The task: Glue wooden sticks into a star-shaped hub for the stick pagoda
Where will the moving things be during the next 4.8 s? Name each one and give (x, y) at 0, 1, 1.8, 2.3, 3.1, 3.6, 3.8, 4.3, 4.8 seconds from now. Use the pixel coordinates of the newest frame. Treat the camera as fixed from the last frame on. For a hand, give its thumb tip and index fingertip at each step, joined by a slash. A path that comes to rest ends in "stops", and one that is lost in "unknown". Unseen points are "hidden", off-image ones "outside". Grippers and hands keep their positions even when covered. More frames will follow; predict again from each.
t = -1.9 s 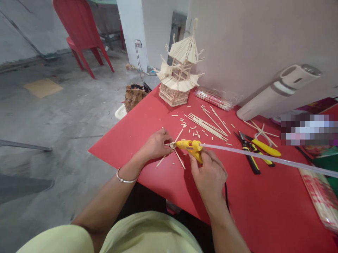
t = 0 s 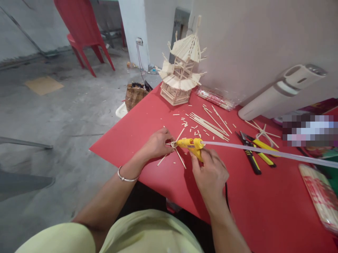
yellow hot glue gun: (193, 145) (194, 145) (192, 146) (191, 149) (187, 152) (183, 153) stops
left hand: (172, 148)/(175, 144) (172, 148)/(175, 144) (172, 148)/(174, 145) (163, 144)/(166, 145) (173, 133)/(175, 137) (194, 140)/(195, 145) (190, 141)/(191, 145) (190, 138)/(189, 142) (187, 128)/(188, 129)
right hand: (196, 154)/(199, 150) (197, 153)/(199, 150) (197, 155)/(198, 150) (195, 156)/(198, 150) (193, 159)/(194, 152) (193, 159)/(191, 151) stops

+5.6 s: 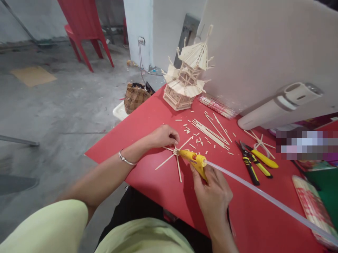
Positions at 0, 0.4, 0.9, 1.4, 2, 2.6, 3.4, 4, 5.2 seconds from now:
left hand: (176, 143)/(177, 145) (174, 145)/(176, 148) (174, 145)/(177, 148) (174, 146)/(177, 149) (174, 146)/(177, 149) (173, 147)/(175, 151) (175, 147)/(176, 150) (175, 151)/(177, 155) (176, 152)/(177, 155)

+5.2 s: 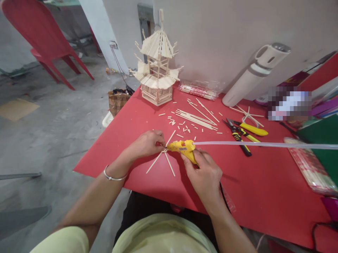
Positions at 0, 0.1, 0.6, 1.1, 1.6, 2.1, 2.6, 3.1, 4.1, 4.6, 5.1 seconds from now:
right hand: (185, 155)/(191, 149) (186, 155)/(192, 149) (187, 156)/(192, 150) (185, 155)/(190, 150) (184, 155)/(189, 150) (183, 156)/(187, 151) (183, 157)/(187, 153) stops

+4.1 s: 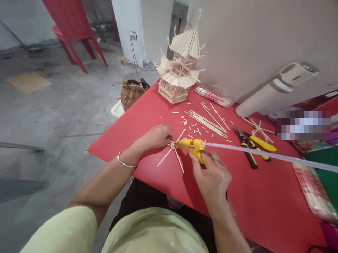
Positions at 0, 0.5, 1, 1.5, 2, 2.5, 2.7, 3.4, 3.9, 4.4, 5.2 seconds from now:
yellow hot glue gun: (194, 146) (193, 146) (194, 148) (194, 148) (198, 152) (205, 155) (207, 154) (204, 152) (203, 153) (199, 147) (193, 147)
left hand: (168, 140)/(171, 143) (168, 140)/(171, 143) (168, 140)/(171, 144) (168, 140)/(171, 144) (165, 138)/(167, 142) (182, 132)/(183, 135) (187, 134)/(188, 136) (189, 135)/(188, 137) (184, 133)/(183, 135) (169, 132)/(166, 136) (172, 137)/(171, 141)
right hand: (195, 155)/(198, 153) (195, 155)/(198, 152) (195, 156)/(197, 153) (196, 157)/(197, 153) (199, 160)/(203, 156) (206, 162)/(210, 159) (208, 161)/(212, 158) (205, 160)/(209, 156) (204, 161)/(209, 157) (199, 155)/(203, 152) (193, 155)/(200, 151)

